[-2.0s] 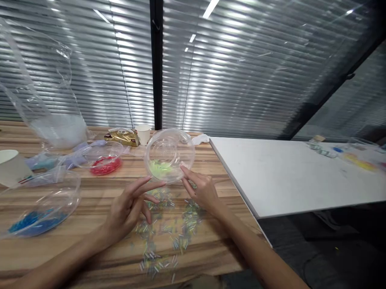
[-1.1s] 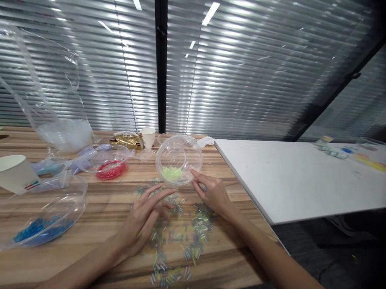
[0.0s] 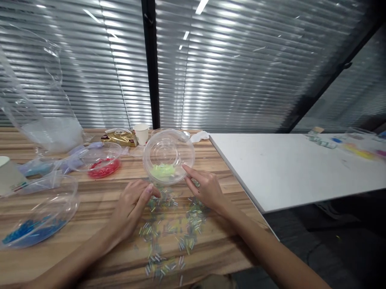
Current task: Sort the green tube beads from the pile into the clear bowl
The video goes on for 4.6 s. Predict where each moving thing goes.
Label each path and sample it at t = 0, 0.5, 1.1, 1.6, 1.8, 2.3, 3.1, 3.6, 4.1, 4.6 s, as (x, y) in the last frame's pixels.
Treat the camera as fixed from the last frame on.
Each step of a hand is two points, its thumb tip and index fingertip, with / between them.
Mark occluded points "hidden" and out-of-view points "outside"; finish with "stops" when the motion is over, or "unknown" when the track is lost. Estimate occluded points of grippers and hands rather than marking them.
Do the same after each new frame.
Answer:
clear plastic bowl with green beads: (169, 157) (165, 166) (156, 162) (158, 167) (159, 167) (152, 161) (157, 165) (156, 163) (158, 164) (183, 161)
left hand: (152, 188)/(159, 200) (158, 183)/(151, 204) (148, 178)/(144, 200) (149, 180)/(146, 201) (149, 180)/(145, 201) (143, 177)/(141, 197) (147, 179)/(144, 200) (146, 179)/(143, 199) (147, 180)/(142, 201) (178, 233)/(184, 222)
right hand: (188, 178)/(181, 167) (187, 182)/(178, 174) (190, 180)/(180, 161) (194, 175)/(176, 171) (194, 176)/(176, 174) (195, 175)/(187, 157) (194, 178)/(181, 162) (195, 180)/(185, 157) (196, 173)/(195, 150) (203, 164)/(198, 156)

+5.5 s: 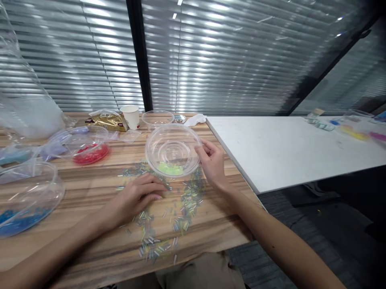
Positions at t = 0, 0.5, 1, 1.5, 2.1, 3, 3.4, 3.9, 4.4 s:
clear plastic bowl with green beads: (173, 150) (172, 152) (171, 154) (170, 156) (170, 157) (169, 159) (168, 159) (166, 160) (163, 161)
left hand: (160, 194)/(167, 195) (160, 201)/(180, 200) (162, 202)/(173, 206) (162, 201)/(169, 208) (161, 202)/(173, 201) (161, 201)/(169, 206) (159, 201)/(166, 208) (153, 203)/(162, 210) (150, 206)/(160, 211)
right hand: (196, 147)/(192, 140) (195, 148)/(191, 141) (194, 149)/(189, 143) (193, 150)/(189, 144) (193, 150)/(188, 145) (191, 152)/(186, 145) (191, 152)/(185, 146) (189, 153)/(183, 148) (187, 155)/(181, 150)

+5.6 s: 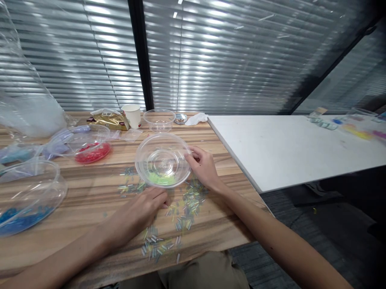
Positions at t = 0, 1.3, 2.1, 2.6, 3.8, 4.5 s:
right hand: (187, 155)/(180, 150) (185, 157)/(178, 152) (183, 158)/(178, 155) (180, 161)/(175, 156) stops

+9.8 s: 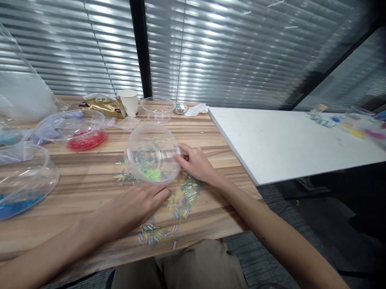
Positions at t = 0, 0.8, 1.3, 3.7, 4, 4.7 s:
clear plastic bowl with green beads: (154, 153) (154, 155) (159, 153) (154, 154) (154, 155) (149, 163)
left hand: (148, 200)/(166, 203) (139, 202)/(169, 201) (149, 198)/(166, 207) (148, 210)/(181, 212) unknown
right hand: (175, 155)/(173, 153) (177, 154)/(170, 150) (184, 151)/(175, 145) (179, 152)/(172, 147) (179, 152)/(171, 148) (171, 160)/(173, 163)

